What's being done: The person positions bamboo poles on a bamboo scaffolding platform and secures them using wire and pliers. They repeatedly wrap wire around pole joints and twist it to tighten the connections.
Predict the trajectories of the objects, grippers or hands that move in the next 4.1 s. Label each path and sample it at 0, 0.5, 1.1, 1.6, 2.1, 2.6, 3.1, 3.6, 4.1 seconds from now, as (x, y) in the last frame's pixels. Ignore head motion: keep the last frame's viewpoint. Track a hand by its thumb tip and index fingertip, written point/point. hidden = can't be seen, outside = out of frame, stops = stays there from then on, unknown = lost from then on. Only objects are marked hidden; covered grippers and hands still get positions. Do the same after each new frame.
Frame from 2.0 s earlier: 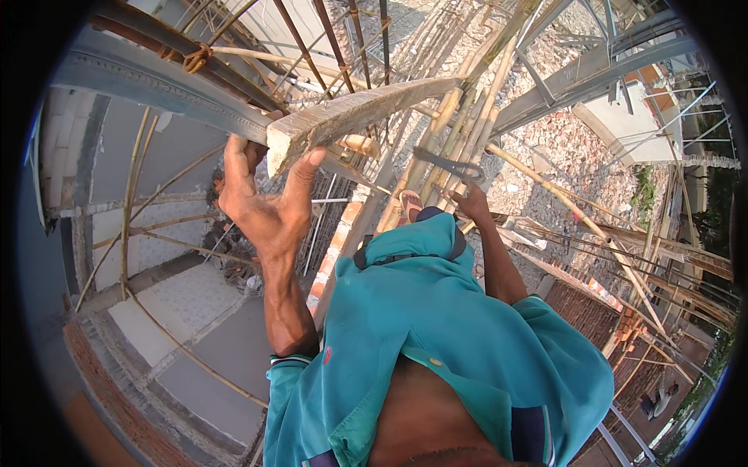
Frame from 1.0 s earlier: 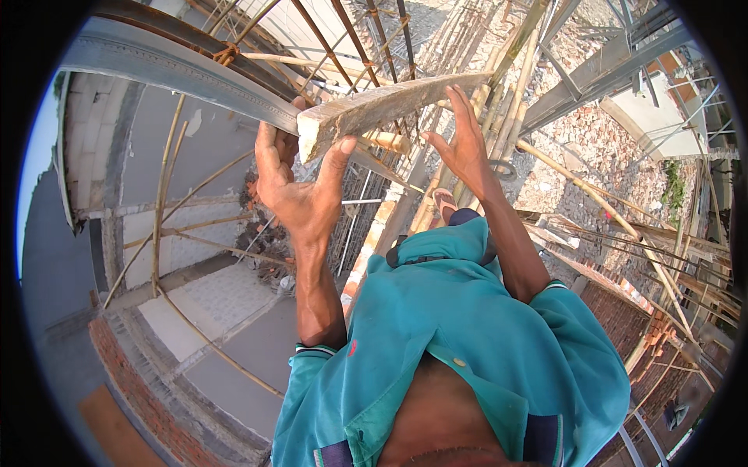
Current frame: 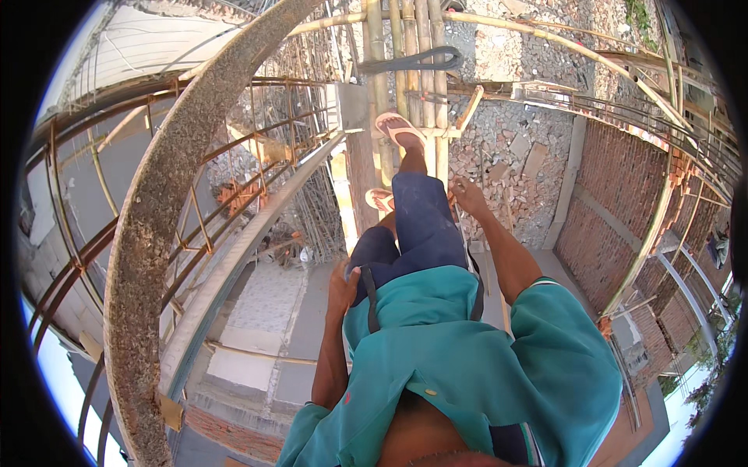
short piece of tie wire: hidden hidden hidden (469, 71) (530, 79) (417, 201) (347, 305) (261, 375) (302, 347)
left hand: (358, 268)/(348, 257) (373, 255)/(366, 237) (372, 248)/(364, 233) (374, 248)/(367, 232) (376, 247)/(367, 232) (433, 205)/(426, 187) (325, 320)/(323, 309) (219, 393)/(224, 390) (297, 365)/(285, 355)
right hand: (448, 182)/(453, 180) (459, 77)/(464, 77) (469, 64)/(473, 69) (471, 68)/(474, 74) (539, 75)/(538, 79) (435, 202)/(431, 193) (413, 280)/(401, 278) (316, 355)/(310, 350) (324, 349)/(327, 337)

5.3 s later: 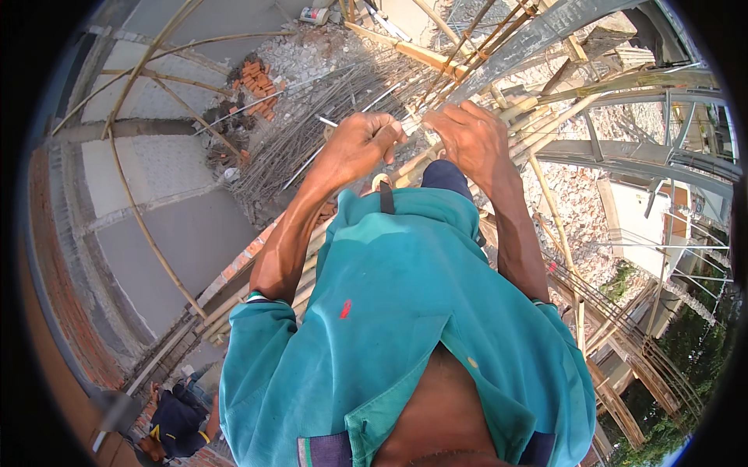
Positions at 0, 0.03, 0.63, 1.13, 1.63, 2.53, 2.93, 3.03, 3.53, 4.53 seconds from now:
short piece of tie wire: (414, 126) (410, 124) (345, 71) (303, 70) (302, 131) (307, 123) (332, 116) (345, 106) (494, 67) outside
left hand: (399, 123)/(400, 140) (398, 120)/(399, 137) (336, 70)/(350, 79) (291, 72)/(301, 68) (265, 122)/(273, 111) (242, 93)/(259, 79) (239, 51)/(245, 51) (254, 35)/(259, 35) outside (486, 19)/(473, 15)
right hand: (444, 125)/(437, 118) (441, 118)/(433, 112) (345, 48)/(339, 58) (299, 70)/(307, 80) (338, 135)/(346, 146) (343, 156)/(345, 176) (391, 184)/(392, 182) (405, 193)/(406, 185) (527, 159)/(538, 136) (588, 17)/(572, 0)

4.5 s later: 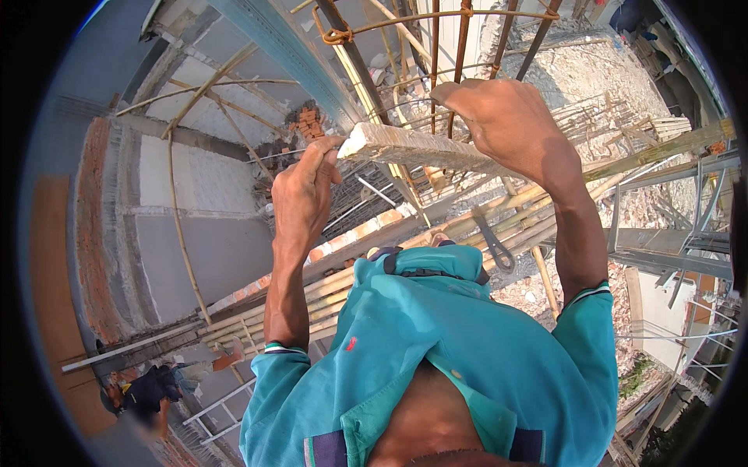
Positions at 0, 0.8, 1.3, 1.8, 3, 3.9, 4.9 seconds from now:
short piece of tie wire: (392, 111) (412, 142) (412, 161) (415, 155) (425, 157) (430, 156) (416, 144)
left hand: (335, 154)/(335, 148) (374, 158)/(377, 164) (390, 154)/(394, 161) (393, 168)/(397, 170) (399, 167)/(409, 182) (409, 167)/(412, 172) (410, 176)/(412, 180)
right hand: (472, 109)/(448, 94) (437, 137)/(444, 135) (415, 198)/(426, 175) (386, 217)/(405, 180) (422, 191)/(435, 169) (448, 182)/(453, 177) (443, 145)/(451, 122)

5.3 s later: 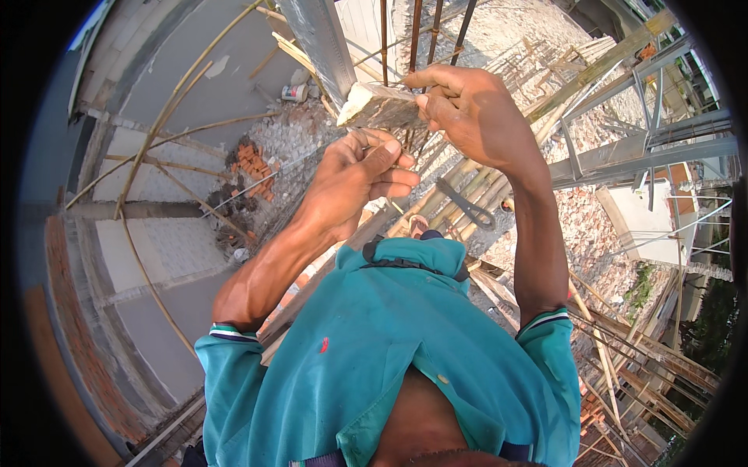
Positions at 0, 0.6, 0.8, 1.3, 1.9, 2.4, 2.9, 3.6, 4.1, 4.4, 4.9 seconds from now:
short piece of tie wire: (395, 105) (410, 111) (410, 108) (408, 109) (405, 115) (401, 120) (397, 113) (410, 113) (404, 115) (403, 115) (403, 105)
left hand: (396, 143)/(396, 148) (393, 127)/(405, 137) (388, 122)/(401, 133) (399, 117)/(413, 135) (395, 128)/(410, 147) (386, 129)/(390, 138) (390, 128)/(407, 127) (384, 125)/(407, 130) (381, 145)/(399, 149) (400, 140)/(384, 147) (313, 127)/(366, 133)
right hand: (425, 97)/(416, 86) (422, 128)/(421, 108) (410, 148)/(417, 121) (406, 180)/(411, 140) (415, 151)/(415, 133) (418, 124)/(422, 120) (397, 140)/(402, 137) (426, 136)/(431, 93) (411, 144)/(427, 94) (408, 144)/(430, 93) (393, 166)/(437, 133)

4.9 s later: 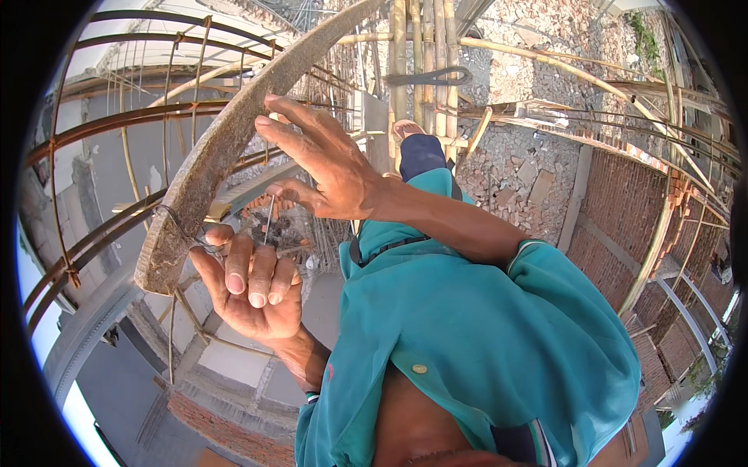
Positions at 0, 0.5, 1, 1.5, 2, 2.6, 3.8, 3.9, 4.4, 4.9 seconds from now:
steel pliers with orange bands: (438, 109) (438, 109) (434, 113) (450, 135) (354, 182) (307, 233) (319, 163) (316, 143) (322, 97) (333, 123)
short piece of tie wire: (175, 222) (177, 220) (178, 219) (180, 217) (180, 217) (180, 217) (180, 217) (180, 217) (200, 191) (186, 212)
left hand: (190, 260)/(212, 227) (251, 283)/(257, 282) (326, 258)/(324, 261) (225, 276)/(211, 259) (209, 280)/(157, 227) (196, 228)/(159, 175) (208, 196)/(162, 184) (206, 197)/(160, 182) (215, 230)/(173, 249) (214, 147)/(270, 130)
right hand: (284, 178)/(274, 119) (446, 133)/(451, 127) (441, 129)/(443, 119) (453, 149)/(438, 144) (385, 240)/(369, 212) (356, 302)/(318, 250) (367, 202)/(339, 165) (372, 162)/(332, 137) (353, 92)/(309, 77) (384, 128)/(379, 97)

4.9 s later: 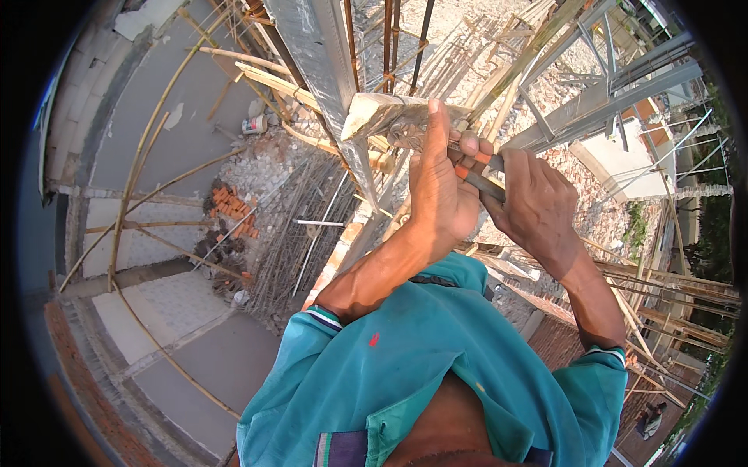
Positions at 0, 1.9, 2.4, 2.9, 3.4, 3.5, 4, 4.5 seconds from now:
steel pliers with orange bands: (458, 161) (462, 181) (464, 176) (425, 194) (422, 193) (425, 191) (431, 186) (433, 183)
left hand: (427, 109)/(453, 132) (451, 139)/(455, 158) (442, 112)/(455, 162) (429, 137)/(415, 187) (371, 151)/(325, 124) (370, 126)/(312, 93) (374, 120)/(332, 79) (373, 119)/(330, 80)
right hand: (496, 179)/(508, 161) (491, 218)/(491, 182) (484, 225)/(504, 179) (443, 245)/(422, 260) (435, 240)/(425, 269) (435, 237)/(426, 267) (439, 235)/(447, 263) (437, 233)/(445, 252)

